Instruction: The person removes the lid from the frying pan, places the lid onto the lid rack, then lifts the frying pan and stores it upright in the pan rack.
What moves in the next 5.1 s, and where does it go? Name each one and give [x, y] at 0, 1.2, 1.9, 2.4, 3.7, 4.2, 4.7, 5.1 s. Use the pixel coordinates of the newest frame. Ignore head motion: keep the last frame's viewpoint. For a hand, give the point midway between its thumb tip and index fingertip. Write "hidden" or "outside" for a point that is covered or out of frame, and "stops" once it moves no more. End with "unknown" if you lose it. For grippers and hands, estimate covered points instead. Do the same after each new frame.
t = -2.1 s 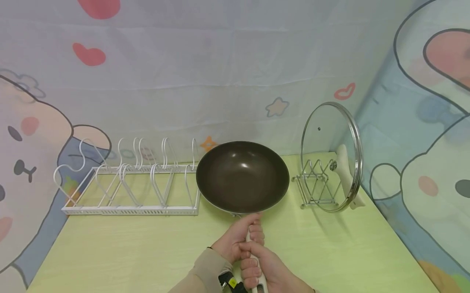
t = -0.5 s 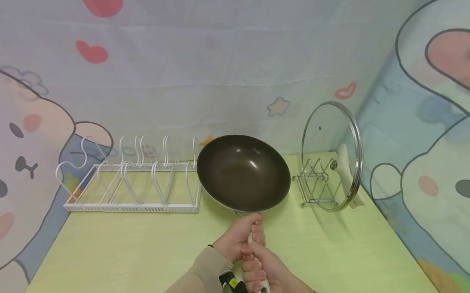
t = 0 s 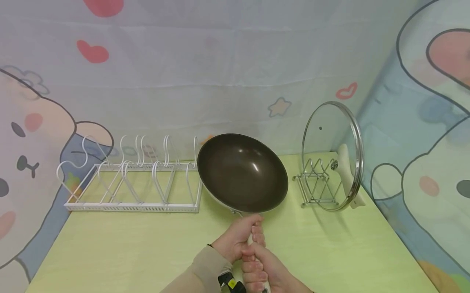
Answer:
white frying pan with dark interior: [242, 174] [239, 169] [236, 169] [235, 168] [233, 164] [232, 162] stops
left hand: [256, 217] [255, 214] [254, 214] [253, 213] [250, 210] [248, 209] stops

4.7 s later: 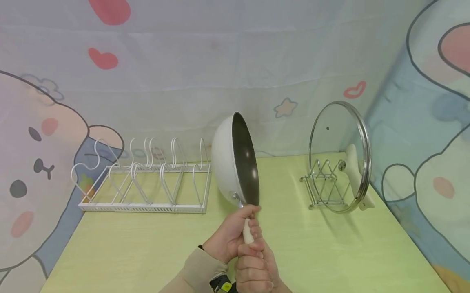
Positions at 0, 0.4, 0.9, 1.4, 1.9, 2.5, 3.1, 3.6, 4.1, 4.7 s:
white frying pan with dark interior: [236, 162] [236, 160] [236, 158] [237, 157] [235, 155] [233, 154] [231, 151] [227, 149] [225, 147] [223, 144]

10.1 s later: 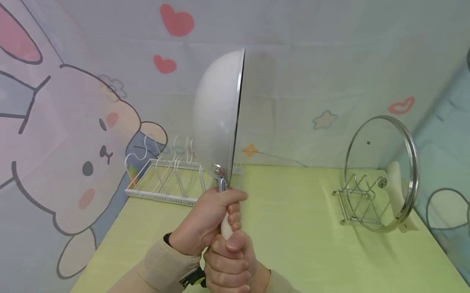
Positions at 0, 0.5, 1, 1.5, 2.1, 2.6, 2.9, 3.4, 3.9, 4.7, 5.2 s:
white frying pan with dark interior: [217, 116] [219, 117] [223, 122] [224, 129] [223, 136] [223, 139] [223, 142] [224, 146] [226, 150] [227, 154] [225, 155]
left hand: [237, 196] [234, 198] [234, 198] [233, 200] [232, 203] [232, 206] [232, 207] [233, 208] [235, 211] [235, 211] [233, 207]
right hand: [233, 245] [229, 245] [227, 244] [225, 245] [225, 243] [225, 244] [227, 244] [227, 244] [230, 245] [231, 243] [223, 241]

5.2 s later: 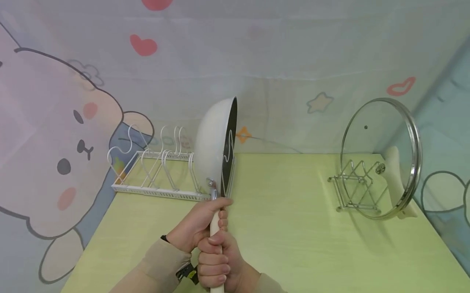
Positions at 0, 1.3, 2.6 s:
right hand: [216, 241] [206, 243] [206, 248]

